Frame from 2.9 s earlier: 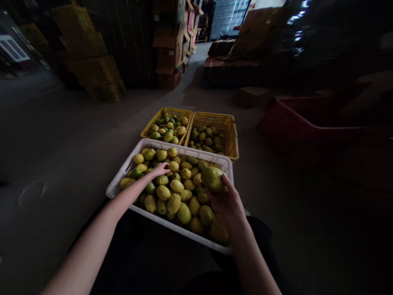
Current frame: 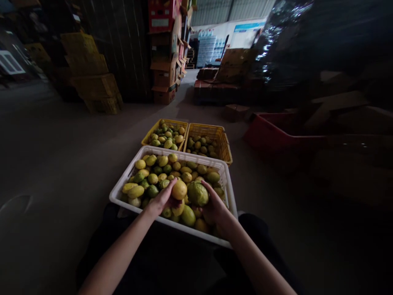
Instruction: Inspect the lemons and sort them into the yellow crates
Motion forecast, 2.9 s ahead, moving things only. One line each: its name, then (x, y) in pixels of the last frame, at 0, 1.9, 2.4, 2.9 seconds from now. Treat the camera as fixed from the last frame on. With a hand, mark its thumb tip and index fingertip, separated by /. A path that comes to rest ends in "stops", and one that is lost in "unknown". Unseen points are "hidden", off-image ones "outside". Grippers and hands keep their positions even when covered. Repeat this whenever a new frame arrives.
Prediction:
large bumpy green lemon: (198, 193) (203, 193) (206, 193) (207, 195)
smooth yellow lemon: (179, 190) (165, 185) (172, 186) (174, 187)
left hand: (175, 179)/(185, 194) (158, 178)/(169, 178) (166, 176)/(173, 178) (167, 175)/(175, 178)
right hand: (197, 195)/(196, 183) (204, 183)/(202, 184) (208, 185)/(208, 185) (209, 186)/(207, 185)

